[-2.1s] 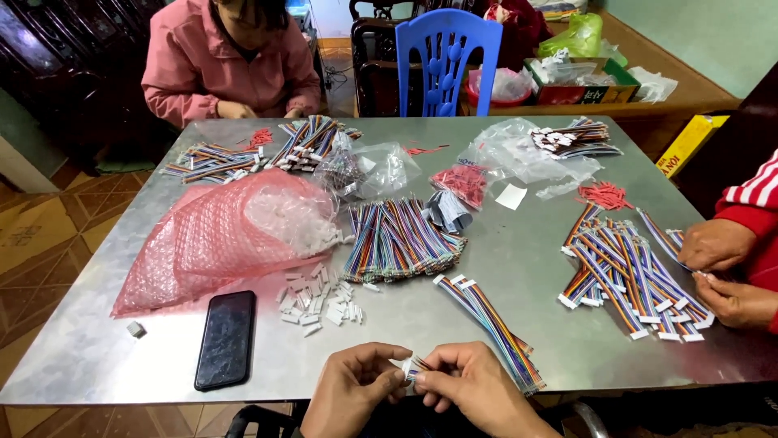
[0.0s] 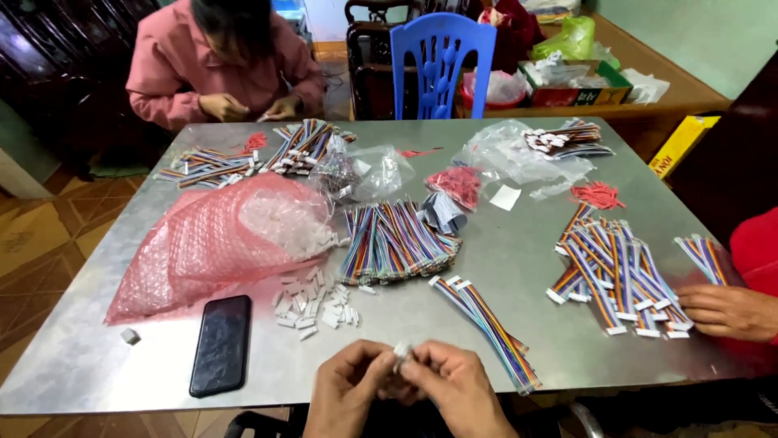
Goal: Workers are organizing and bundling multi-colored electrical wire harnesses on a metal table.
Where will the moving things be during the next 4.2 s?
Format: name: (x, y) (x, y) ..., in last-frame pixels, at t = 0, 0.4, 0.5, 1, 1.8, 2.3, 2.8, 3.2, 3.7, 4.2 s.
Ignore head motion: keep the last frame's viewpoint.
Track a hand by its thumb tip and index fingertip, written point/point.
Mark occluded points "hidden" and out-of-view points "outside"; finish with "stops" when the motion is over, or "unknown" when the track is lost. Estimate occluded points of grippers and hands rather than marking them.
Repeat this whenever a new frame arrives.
rainbow ribbon wire harness: (402, 365) (417, 363) (406, 359) (411, 357) (414, 376) (421, 389) (400, 416) (403, 413) (421, 404) (426, 404)
right hand: (404, 367)/(407, 376) (430, 348)/(412, 347) (416, 378)/(407, 372) (411, 397)/(418, 399) (423, 369)/(427, 372) (422, 358)/(439, 370) (406, 404)/(422, 411) (405, 381)/(407, 389) (418, 370)/(414, 374) (415, 374)/(416, 383)

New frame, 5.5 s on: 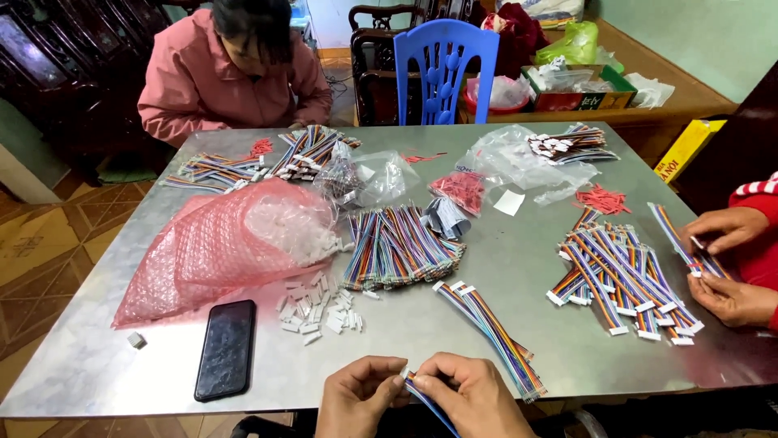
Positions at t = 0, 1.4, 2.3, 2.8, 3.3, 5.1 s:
rainbow ribbon wire harness: (432, 408) (483, 339) stops
rainbow ribbon wire harness: hidden hidden (391, 298) (398, 343) (403, 341) (431, 388)
left hand: (403, 377)/(405, 365) (372, 316)/(368, 305) (387, 313)/(376, 295) (400, 387)/(385, 358) (401, 390)/(384, 352) (402, 408)/(396, 376)
right hand: (417, 379)/(415, 389) (460, 328)/(470, 324) (474, 333)/(477, 313) (429, 362)/(428, 365) (403, 383)/(407, 391) (415, 375)/(437, 377)

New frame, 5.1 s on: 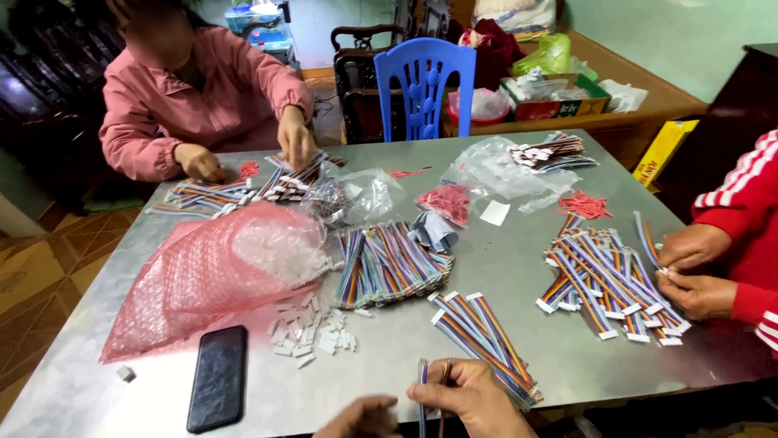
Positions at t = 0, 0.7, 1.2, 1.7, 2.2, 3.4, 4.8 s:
rainbow ribbon wire harness: (428, 404) (418, 422) (428, 419) (440, 412) (414, 394) (418, 401) (412, 397)
left hand: (399, 426)/(392, 394) (409, 411)/(402, 418) (390, 404)/(381, 392) (323, 371)/(316, 374) (389, 393)/(388, 383) (395, 402)/(404, 378) (395, 397)/(405, 378)
right hand: (411, 391)/(433, 393) (403, 437)/(429, 434) (403, 406)/(412, 412) (410, 392)/(429, 403) (412, 397)/(425, 407) (413, 407)/(434, 419) (405, 401)/(416, 415)

